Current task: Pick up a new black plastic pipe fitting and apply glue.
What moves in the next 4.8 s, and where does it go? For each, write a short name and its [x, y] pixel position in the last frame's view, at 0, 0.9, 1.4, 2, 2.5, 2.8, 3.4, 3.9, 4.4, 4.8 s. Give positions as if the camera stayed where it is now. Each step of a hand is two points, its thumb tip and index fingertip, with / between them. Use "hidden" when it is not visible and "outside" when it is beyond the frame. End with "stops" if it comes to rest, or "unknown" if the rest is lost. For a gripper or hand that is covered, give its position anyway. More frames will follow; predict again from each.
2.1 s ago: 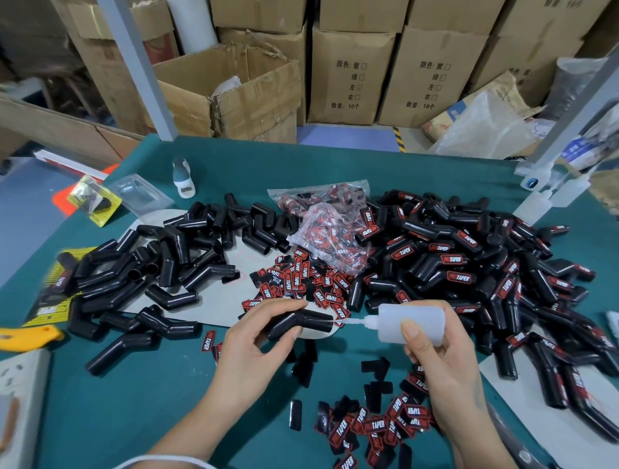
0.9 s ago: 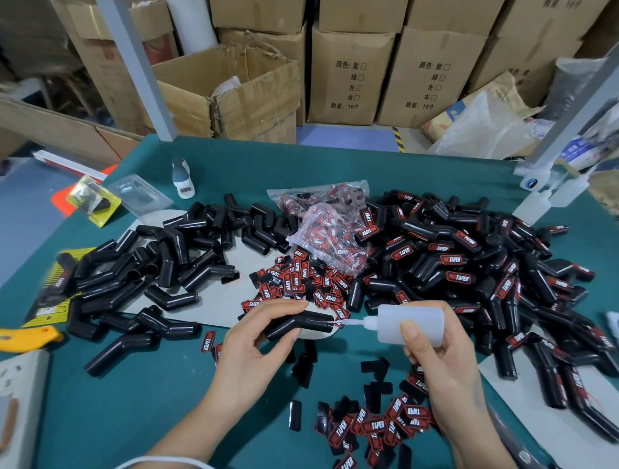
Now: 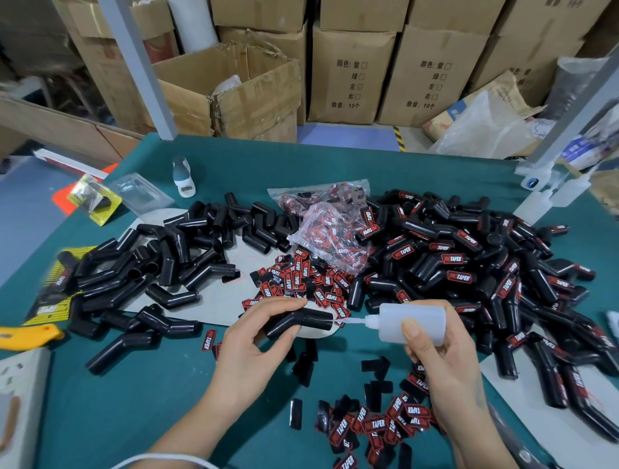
black angled plastic pipe fitting: [299, 317] [296, 316] [297, 317] [295, 316] [292, 314] stops

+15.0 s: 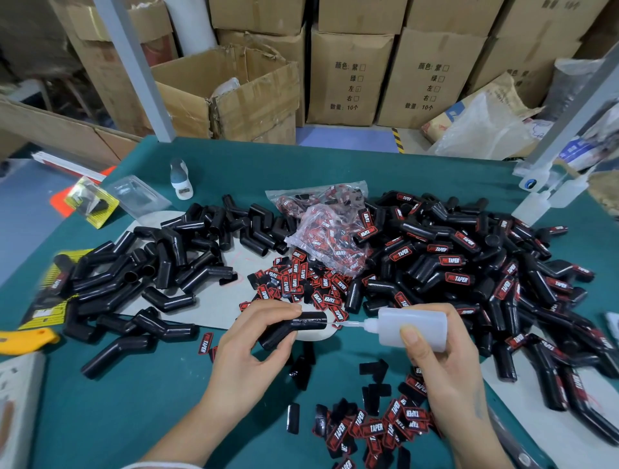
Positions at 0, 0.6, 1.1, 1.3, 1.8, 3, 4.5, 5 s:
black angled plastic pipe fitting: [293, 324] [292, 322] [291, 322] [290, 322] [291, 321] [292, 322] [293, 324] [282, 309]
white plastic glue bottle: [410, 328] [412, 328] [415, 327] [414, 327] [407, 329] [406, 330] [411, 328] [420, 319]
left hand: [291, 333]/[299, 313] [289, 331]/[296, 310] [289, 330]/[297, 312] [289, 330]/[296, 312] [289, 331]/[294, 309] [291, 333]/[296, 312] [291, 332]/[298, 312] [284, 321]/[286, 298]
right hand: [406, 331]/[404, 318] [408, 333]/[406, 319] [409, 330]/[407, 316] [405, 329]/[407, 315] [402, 332]/[400, 318] [403, 333]/[400, 319] [407, 331]/[405, 318] [412, 320]/[414, 305]

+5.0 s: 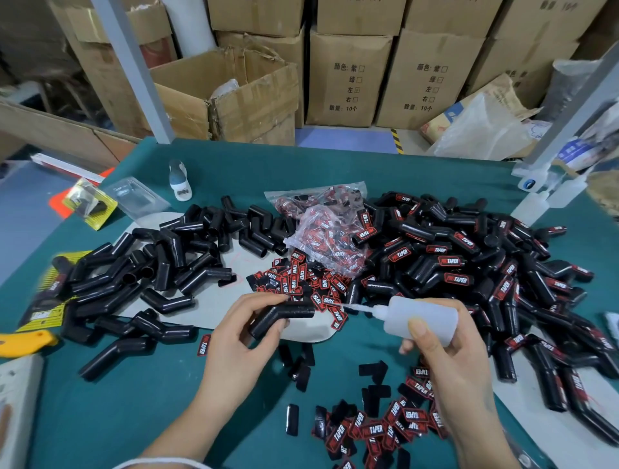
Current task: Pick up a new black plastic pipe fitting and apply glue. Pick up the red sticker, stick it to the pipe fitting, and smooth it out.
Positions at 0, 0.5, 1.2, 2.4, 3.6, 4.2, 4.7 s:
black angled plastic pipe fitting: [280, 310] [285, 314] [296, 323] [292, 320] [295, 327] [297, 331] [298, 332]
white plastic glue bottle: [419, 320] [380, 324] stops
red TAPER sticker with black back: [368, 369] [368, 369] [362, 365] [332, 327] [324, 339] [310, 353] [310, 354]
left hand: [283, 322]/[285, 299] [288, 324]/[294, 302] [296, 332]/[294, 311] [290, 330]/[292, 313] [290, 333]/[285, 290] [294, 340]/[285, 286] [296, 345]/[289, 290]
right hand: [411, 320]/[413, 306] [373, 331]/[384, 309] [389, 414]/[380, 391] [339, 337]/[339, 336] [327, 343]/[330, 345] [314, 353]/[320, 354] [314, 352]/[319, 355]

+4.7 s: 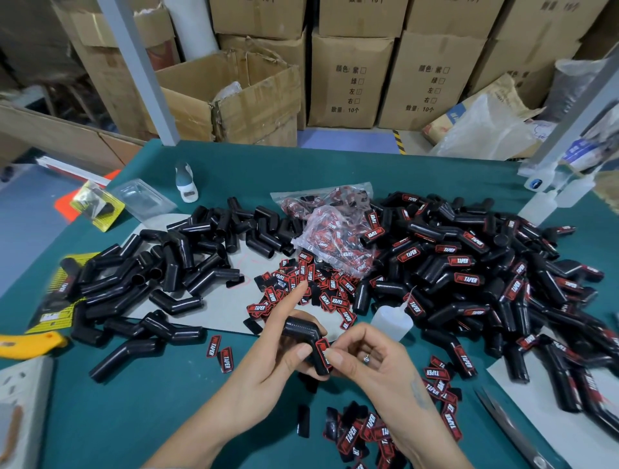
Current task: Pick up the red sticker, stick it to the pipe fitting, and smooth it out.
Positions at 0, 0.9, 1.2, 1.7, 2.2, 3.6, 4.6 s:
black angled plastic pipe fitting: [309, 333] [310, 333] [310, 333] [310, 332] [309, 332] [310, 330] [295, 327]
red TAPER sticker with black back: [324, 354] [325, 353] [323, 353] [323, 352] [323, 352] [322, 349] [317, 338]
left hand: [308, 345]/[300, 290] [308, 344]/[298, 289] [309, 344]/[298, 289] [309, 345]/[298, 290] [309, 345]/[299, 290] [314, 346]/[299, 287] [309, 335]/[273, 287]
right hand: [326, 353]/[331, 355] [327, 352]/[332, 354] [325, 352]/[331, 354] [323, 353]/[334, 357] [325, 353]/[332, 355] [324, 353]/[333, 351] [316, 362]/[318, 352]

